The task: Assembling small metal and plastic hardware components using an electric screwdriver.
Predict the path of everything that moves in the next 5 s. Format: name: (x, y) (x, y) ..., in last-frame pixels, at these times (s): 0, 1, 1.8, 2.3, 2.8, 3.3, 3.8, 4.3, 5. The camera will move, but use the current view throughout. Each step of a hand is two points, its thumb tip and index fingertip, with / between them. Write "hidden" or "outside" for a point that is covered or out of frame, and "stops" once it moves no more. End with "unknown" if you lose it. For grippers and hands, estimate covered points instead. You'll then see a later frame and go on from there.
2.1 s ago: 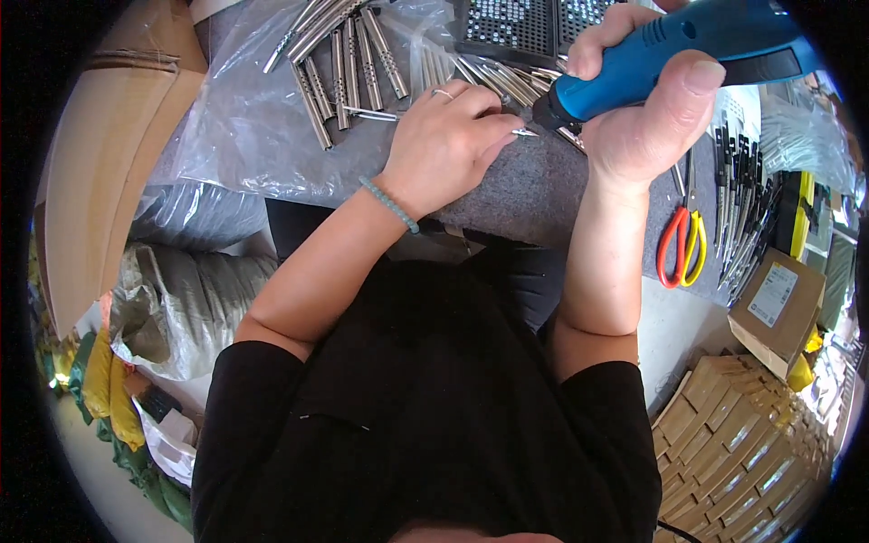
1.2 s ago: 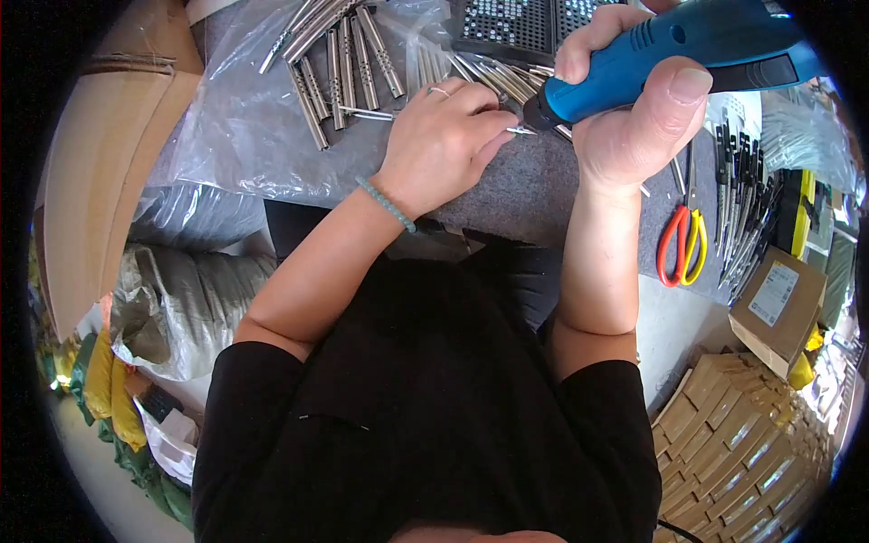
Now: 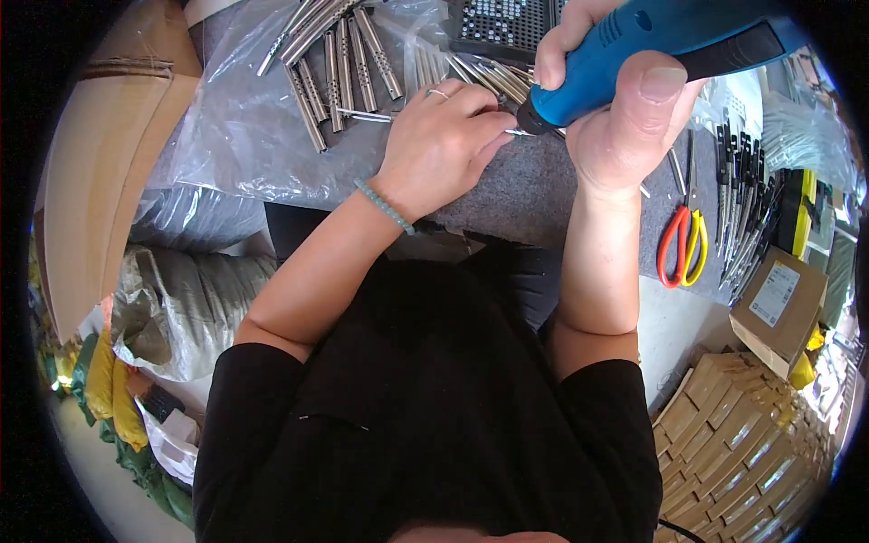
blue electric screwdriver: (649, 43) (659, 38) outside outside outside outside (682, 43) (657, 29) (653, 25)
right hand: (641, 28)/outside (695, 85)/(589, 0) outside outside outside unknown

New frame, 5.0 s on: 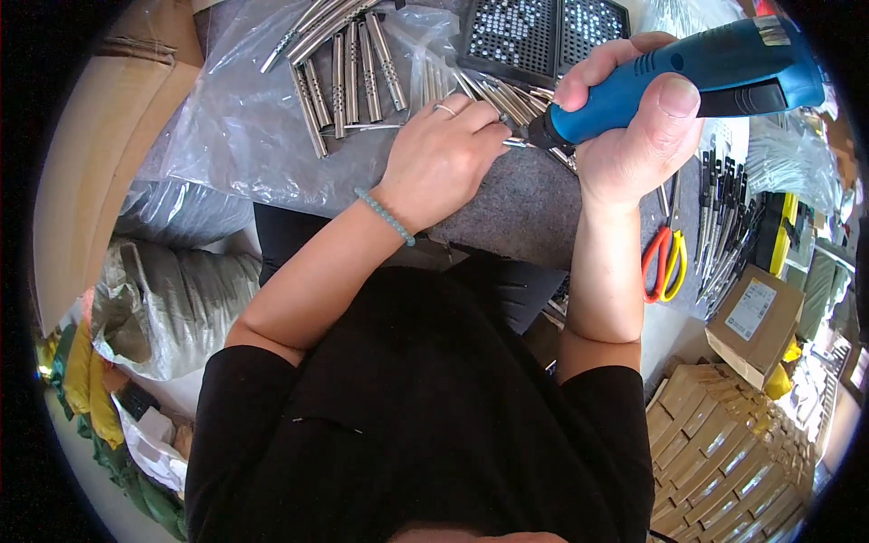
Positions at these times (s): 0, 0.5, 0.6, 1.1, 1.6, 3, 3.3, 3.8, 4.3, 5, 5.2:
blue electric screwdriver: (672, 81) (660, 69) (661, 72) (670, 61) hidden hidden hidden hidden hidden hidden hidden
metal tube with thin inner rod: (437, 134) (437, 135) (437, 135) (440, 133) (451, 134) (515, 45) (513, 69) (497, 169) (497, 177) (505, 181) (504, 181)
black plastic sleeve piece: hidden hidden hidden hidden hidden (416, 32) (412, 51) (374, 72) (348, 69) (401, 87) (398, 84)
left hand: (496, 152)/(503, 135) (497, 151)/(503, 134) (496, 151)/(503, 133) (497, 150)/(504, 133) (499, 168)/(515, 147) (380, 41)/(373, 10) (404, 90)/(417, 81) (328, 64)/(371, 53) (336, 80)/(385, 60) (427, 130)/(457, 93) (421, 125)/(450, 89)
right hand: (689, 100)/(624, 40) (682, 113)/(606, 35) (688, 122)/(608, 36) (673, 109)/(603, 27) unknown

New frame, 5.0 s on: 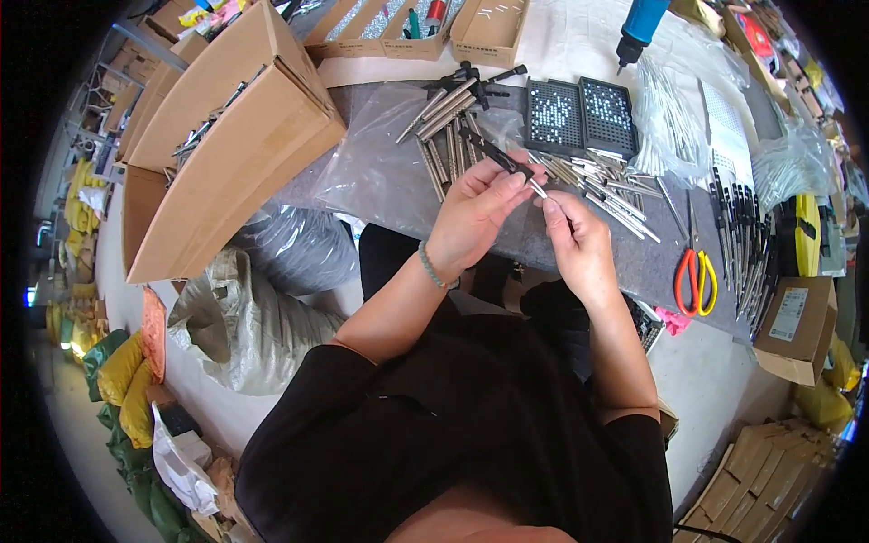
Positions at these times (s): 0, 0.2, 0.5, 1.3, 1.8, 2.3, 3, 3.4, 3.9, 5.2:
metal tube with thin inner rod: (559, 213) (559, 213) (562, 212) (549, 203) (543, 200) (545, 204) (537, 209) (525, 197) (523, 190) (518, 205)
black plastic sleeve piece: (497, 155) (495, 153) (499, 156) (512, 161) (504, 167) (503, 166) (498, 170) (487, 160) (484, 158) (468, 137)
left hand: (512, 178)/(526, 158) (509, 176)/(522, 156) (505, 175)/(524, 159) (519, 182)/(538, 177) (514, 177)/(542, 181) (511, 180)/(542, 178) (509, 194)/(533, 188) (500, 185)/(527, 177) (499, 180)/(528, 170) (496, 190)/(513, 177)
right hand: (546, 207)/(542, 200) (546, 206)/(543, 198) (546, 212)/(540, 204) (545, 211)/(547, 194) (539, 206)/(535, 198) (538, 209)/(540, 193) (528, 209)/(528, 198) (519, 208)/(531, 191) (520, 205)/(536, 182) (553, 251)/(537, 267)

